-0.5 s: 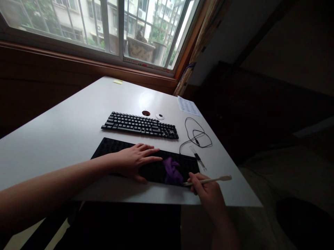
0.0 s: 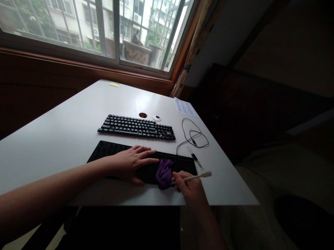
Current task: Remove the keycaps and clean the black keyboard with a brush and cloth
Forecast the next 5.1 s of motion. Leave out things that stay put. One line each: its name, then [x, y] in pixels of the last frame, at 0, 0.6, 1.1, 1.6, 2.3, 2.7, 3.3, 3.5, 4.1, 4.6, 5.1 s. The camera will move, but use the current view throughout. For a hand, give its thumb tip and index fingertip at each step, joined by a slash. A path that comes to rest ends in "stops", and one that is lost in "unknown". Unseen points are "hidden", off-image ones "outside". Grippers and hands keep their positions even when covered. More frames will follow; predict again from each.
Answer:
purple cloth: [164, 174] [180, 180] [179, 183] [175, 186] [176, 187] [172, 186] [189, 153] [179, 157] [172, 164] [171, 163] [176, 162]
cream toothbrush: [192, 178] [218, 181] [219, 183] [210, 180] [216, 191] [197, 197] [212, 169] [200, 168] [196, 188] [187, 198] [197, 196]
right hand: [174, 174]/[174, 184] [202, 176]/[201, 187] [200, 176]/[198, 187] [193, 175]/[192, 185] [195, 179]/[189, 176] [182, 186]/[179, 185] [199, 151]/[200, 149] [188, 153]/[187, 151] [180, 174]/[181, 179] [177, 179]/[176, 184] [184, 176]/[182, 178]

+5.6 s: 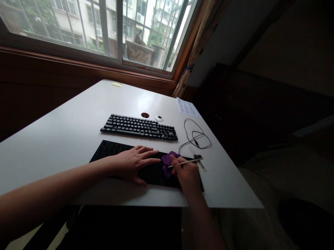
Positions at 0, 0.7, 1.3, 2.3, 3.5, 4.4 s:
purple cloth: [169, 163] [167, 160] [167, 160] [159, 161] [160, 165] [169, 167]
cream toothbrush: [185, 162] [181, 151] [185, 153] [173, 155] [175, 157] [193, 182]
left hand: [143, 186]/[161, 161] [144, 187]/[162, 157] [144, 186]/[161, 156] [146, 184]/[159, 154] stops
right hand: [173, 157]/[175, 171] [171, 148]/[170, 160] [172, 150]/[171, 159] [160, 154]/[162, 163] [166, 153]/[166, 164] [178, 173]/[177, 184]

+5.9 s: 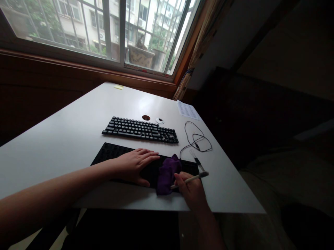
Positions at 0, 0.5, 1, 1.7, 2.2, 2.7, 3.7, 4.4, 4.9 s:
purple cloth: [168, 174] [169, 174] [167, 170] [202, 157] [210, 161] [215, 162] stops
cream toothbrush: [190, 180] [199, 180] [181, 180] [223, 168] [222, 158] [210, 160] [207, 156] stops
left hand: [148, 187]/[161, 158] [147, 188]/[161, 158] [148, 184]/[159, 155] [147, 183]/[159, 155] [147, 183]/[159, 154] [145, 181]/[158, 154] [137, 151]/[145, 139] [102, 134]/[100, 134] [103, 135]/[101, 135]
right hand: [176, 175]/[177, 187] [183, 172]/[180, 177] [169, 174]/[171, 167] [212, 159]/[211, 155] [217, 154]/[215, 153] [211, 156]/[206, 153] [192, 163]/[190, 154] stops

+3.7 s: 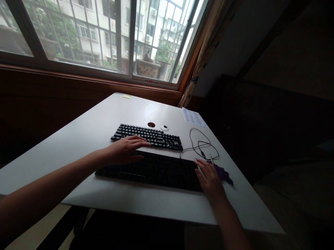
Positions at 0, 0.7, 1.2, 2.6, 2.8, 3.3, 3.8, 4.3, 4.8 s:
left hand: [142, 156]/[150, 145] [111, 139]/[109, 139] [112, 140]/[110, 140] stops
right hand: [197, 170]/[194, 161] [196, 170]/[193, 161] [196, 170]/[192, 161] [189, 148]/[186, 145] [189, 150]/[186, 148] [190, 152]/[182, 146] [190, 153]/[180, 147] stops

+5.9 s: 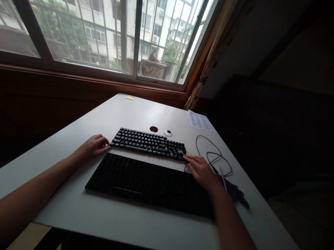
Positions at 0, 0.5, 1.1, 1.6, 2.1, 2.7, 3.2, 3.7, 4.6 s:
left hand: [110, 148]/[108, 146] [110, 148]/[108, 146] [109, 147]/[108, 146] [106, 138]/[106, 139] [120, 126]/[119, 126] [123, 128]/[122, 127] [122, 127]/[122, 127] [119, 125]/[118, 125] [106, 153]/[109, 152]
right hand: [190, 164]/[184, 159] [192, 164]/[187, 160] [199, 163]/[194, 157] [204, 162]/[199, 158] stops

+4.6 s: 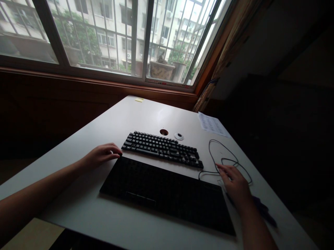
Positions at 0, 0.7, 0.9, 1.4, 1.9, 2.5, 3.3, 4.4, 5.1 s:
right hand: [220, 170]/[216, 166] [220, 170]/[215, 166] [220, 170]/[215, 166] [219, 170]/[214, 166] [218, 170]/[214, 166] [218, 170]/[213, 165] [217, 170]/[212, 166] [212, 172]/[210, 173] [211, 175]/[213, 177]

